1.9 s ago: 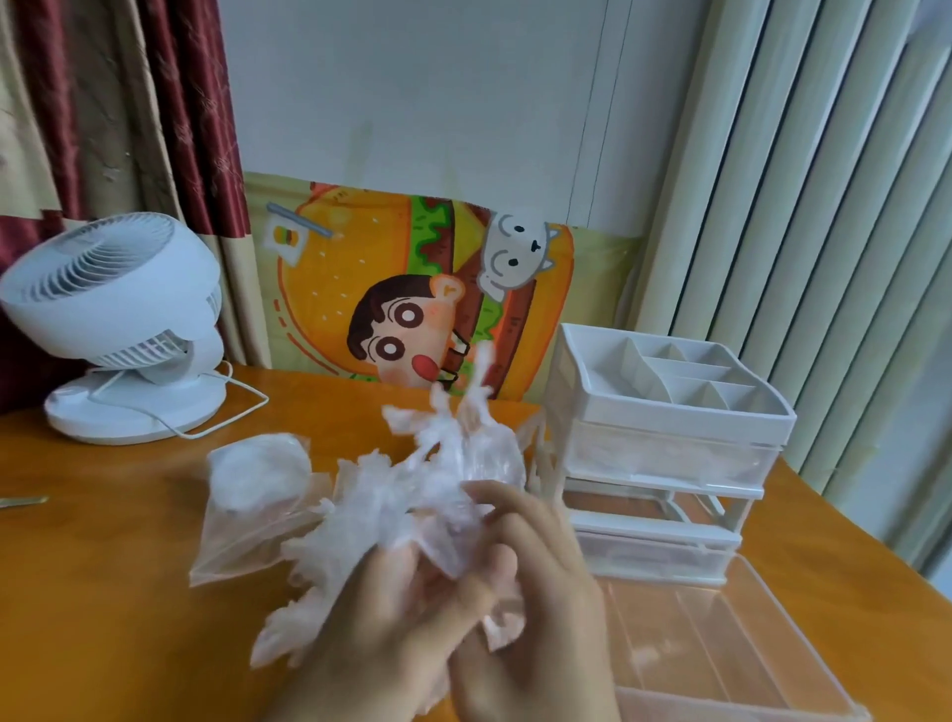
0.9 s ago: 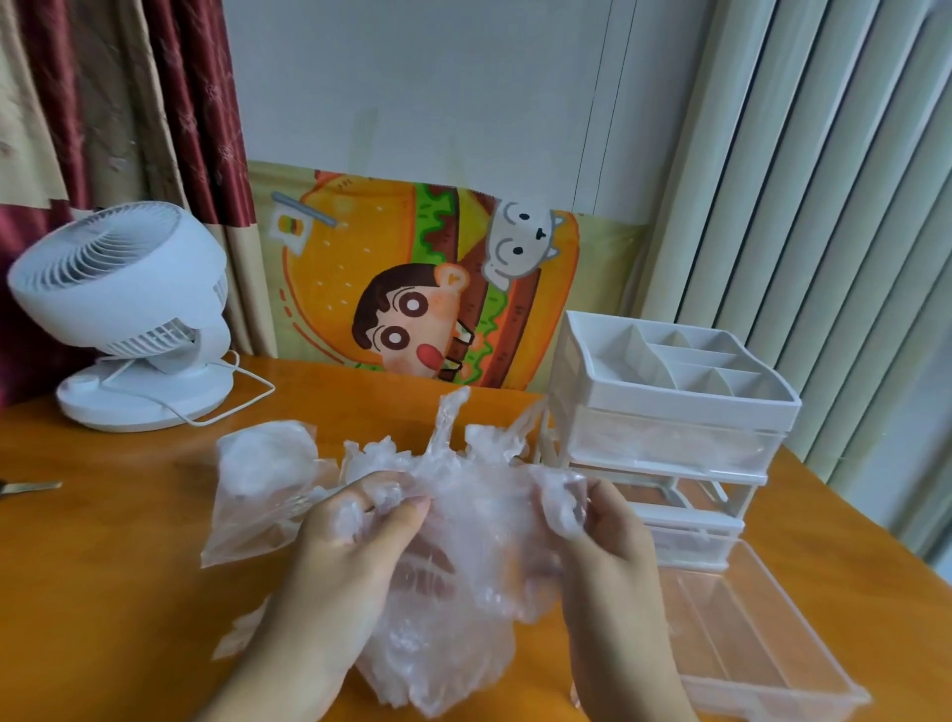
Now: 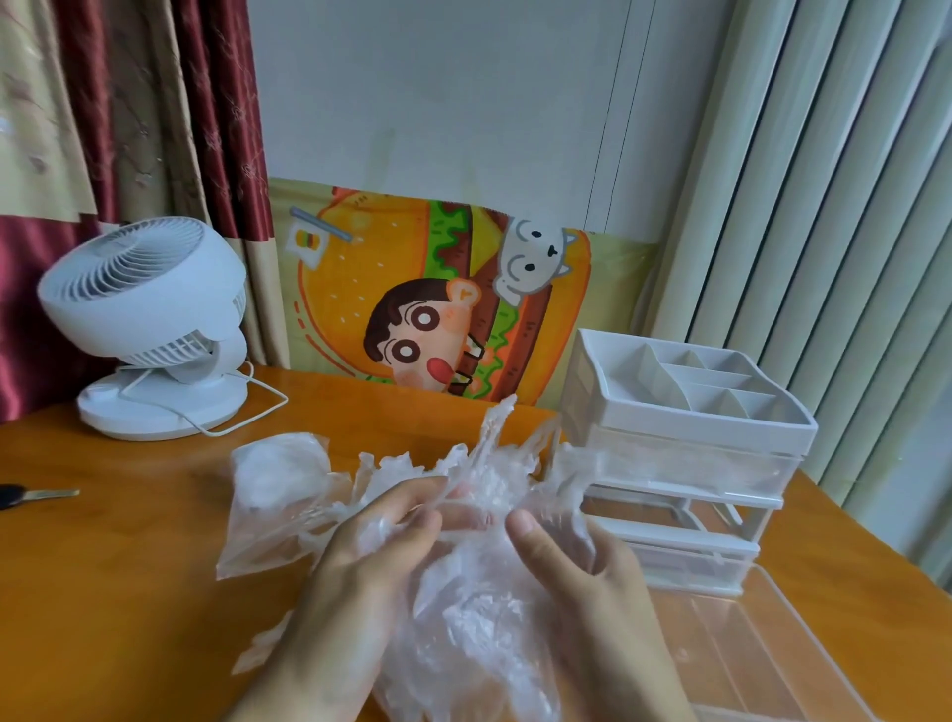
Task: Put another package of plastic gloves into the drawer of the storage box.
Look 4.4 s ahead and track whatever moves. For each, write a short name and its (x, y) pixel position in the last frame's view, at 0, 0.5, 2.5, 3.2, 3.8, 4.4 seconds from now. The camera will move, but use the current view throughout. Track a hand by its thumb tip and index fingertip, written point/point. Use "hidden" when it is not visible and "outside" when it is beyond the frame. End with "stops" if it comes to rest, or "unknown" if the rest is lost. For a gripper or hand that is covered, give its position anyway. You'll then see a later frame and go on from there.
clear plastic glove: (483, 588) (476, 596) (497, 577) (450, 572) (444, 577) (472, 585)
right hand: (505, 516)/(501, 496) (499, 564)/(503, 530) (551, 514)/(537, 501) (503, 549)/(506, 588) (491, 573)/(509, 609) (500, 567)/(493, 578)

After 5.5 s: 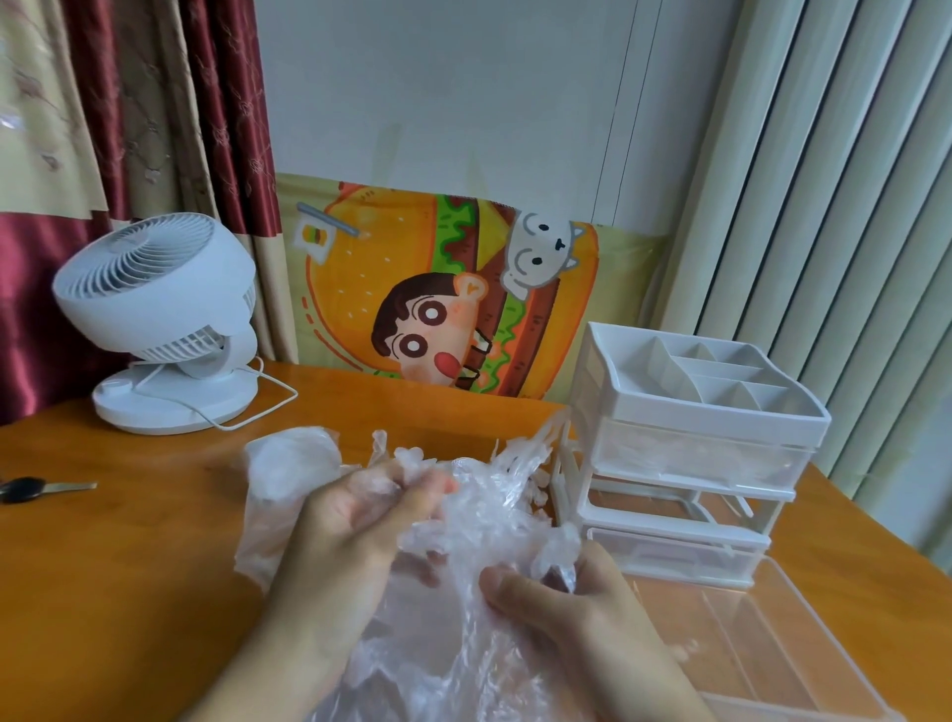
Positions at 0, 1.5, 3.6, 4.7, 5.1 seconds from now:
clear plastic glove: (461, 566) (527, 560) (507, 523) (520, 524) (515, 528)
left hand: (441, 480)/(452, 498) (492, 501)/(509, 525) (464, 524)/(477, 511) (472, 528)/(472, 489) (460, 538)/(458, 496)
right hand: (475, 580)/(478, 585) (555, 491)/(547, 511) (622, 485)/(614, 505) (549, 539)/(564, 521) (569, 505)/(578, 495)

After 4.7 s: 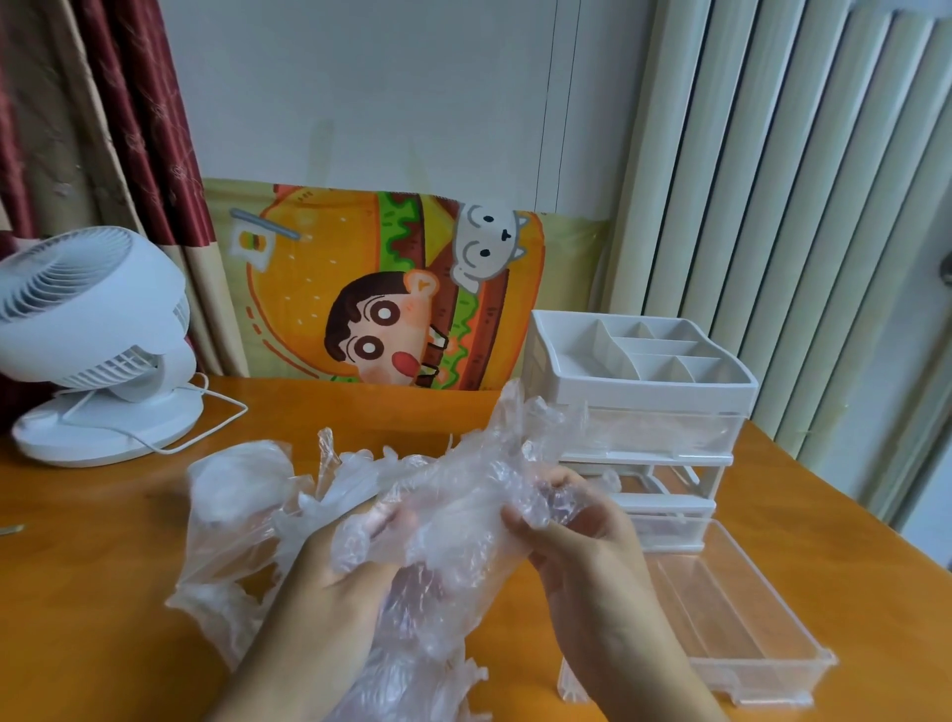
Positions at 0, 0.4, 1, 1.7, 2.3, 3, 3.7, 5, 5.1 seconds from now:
clear plastic glove: (464, 518) (463, 522) (448, 533) (424, 529) (443, 534) (407, 518) (611, 536) (685, 610) (671, 610)
left hand: (417, 528)/(419, 488) (412, 538)/(408, 496) (433, 517)/(429, 482) (398, 496)/(396, 467) (418, 557)/(403, 496) (347, 477)/(356, 487) (496, 519)/(449, 456) (635, 637)/(620, 560) (641, 646)/(630, 563)
right hand: (490, 529)/(507, 509) (508, 493)/(521, 483) (477, 512)/(473, 524) (443, 551)/(459, 524) (503, 507)/(511, 561) (454, 555)/(461, 534) (692, 515)/(700, 528) (695, 574)/(679, 553) (686, 637)/(659, 594)

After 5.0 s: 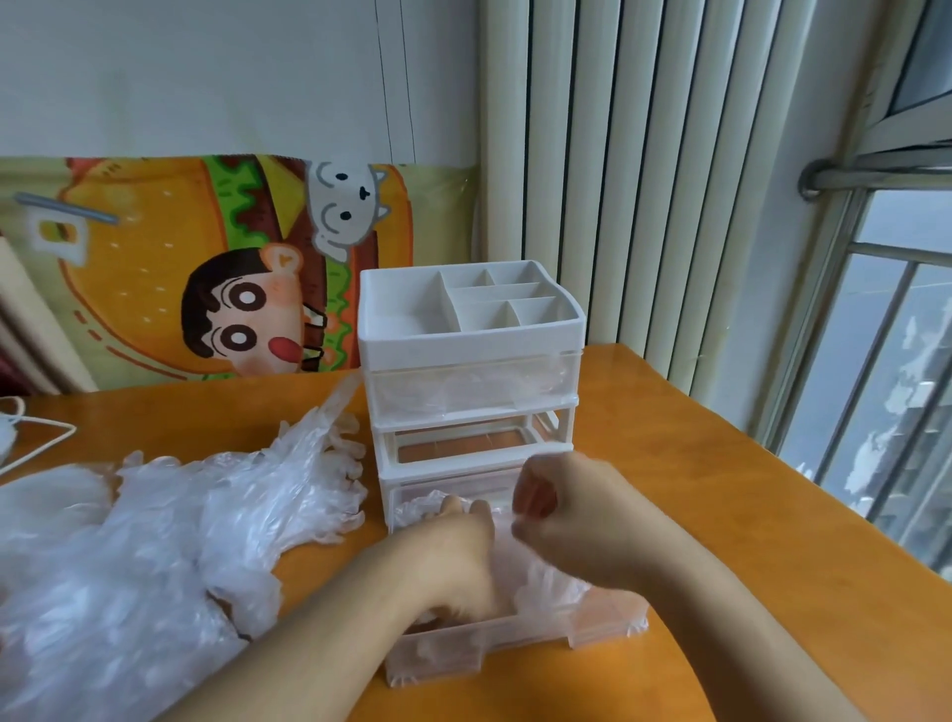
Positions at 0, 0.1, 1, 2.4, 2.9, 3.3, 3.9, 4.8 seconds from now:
clear plastic glove: hidden hidden hidden (256, 503) (285, 518) (279, 615) (299, 625) (293, 617)
left hand: (480, 600)/(479, 520) (486, 608)/(488, 521) (470, 584)/(461, 518) (38, 496)/(236, 477) (212, 514)/(233, 498) (254, 563)/(269, 543) (209, 531)/(210, 558) (192, 500)/(218, 514)
right hand: (530, 524)/(516, 506) (522, 591)/(504, 551) (528, 590)/(518, 507) (336, 506)/(318, 543) (378, 499)/(388, 546) (307, 511)/(294, 533) (363, 498)/(386, 537) (367, 492)/(384, 539)

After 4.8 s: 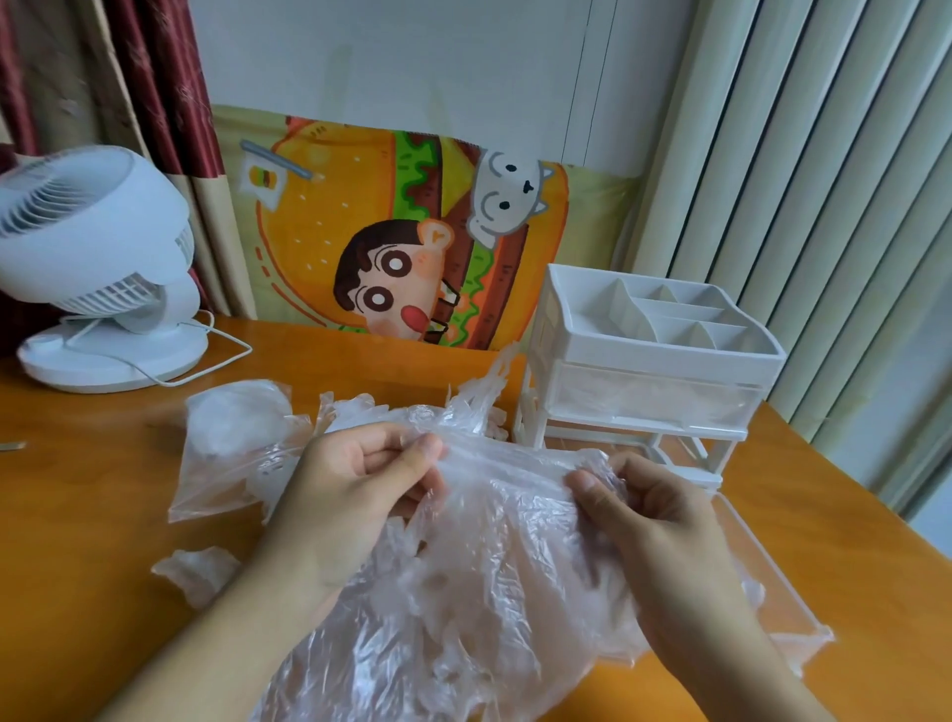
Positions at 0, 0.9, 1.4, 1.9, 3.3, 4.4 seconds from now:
clear plastic glove: (506, 566) (538, 558) (514, 559) (540, 531) (699, 564) (679, 559)
left hand: (433, 440)/(445, 457) (487, 505)/(486, 481) (454, 459)/(469, 486) (462, 432)/(483, 430) (666, 605)/(639, 522) (665, 508)/(696, 490)
right hand: (576, 473)/(589, 520) (597, 471)/(595, 492) (579, 472)/(585, 502) (610, 446)/(613, 472) (760, 573)/(735, 549) (652, 566)/(653, 508)

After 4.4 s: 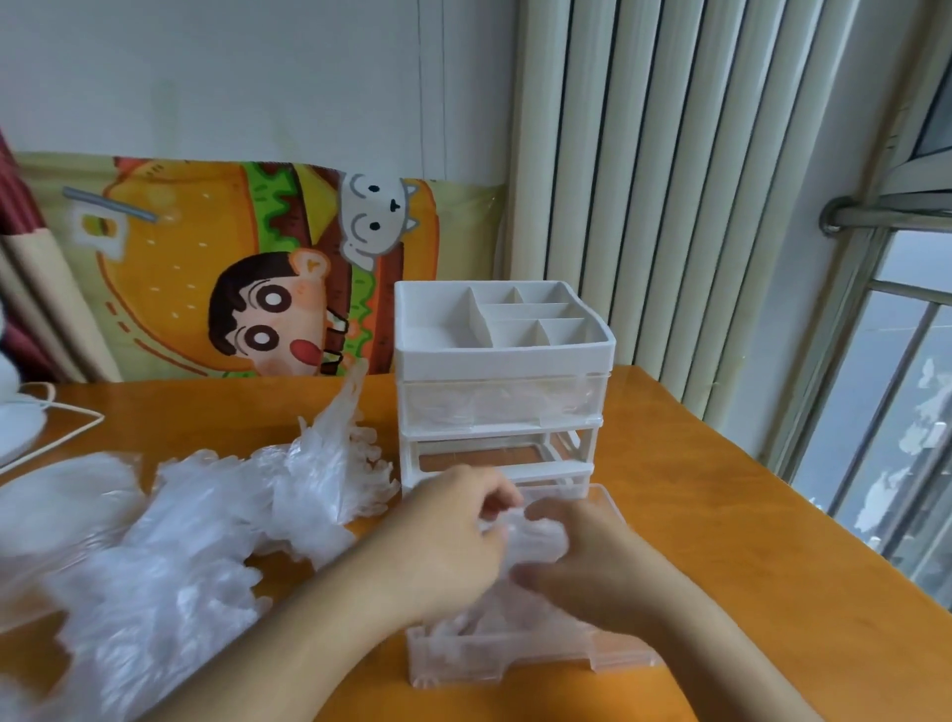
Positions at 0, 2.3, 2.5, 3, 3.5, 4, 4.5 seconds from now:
clear plastic glove: (518, 566) (503, 584) stops
clear plastic glove: hidden (291, 586) (281, 604) (248, 624) (282, 602) (256, 562) (262, 562)
left hand: (509, 514)/(538, 489) (252, 572)/(266, 554) (211, 546)/(248, 530) (131, 515)/(176, 510) (257, 618)/(268, 589) (226, 585)/(231, 563) (233, 585)/(248, 572)
right hand: (517, 573)/(524, 510) (352, 519)/(345, 562) (356, 518)/(336, 533) (343, 515)/(338, 579) (415, 465)/(363, 549) (342, 502)/(336, 530) (388, 494)/(403, 509)

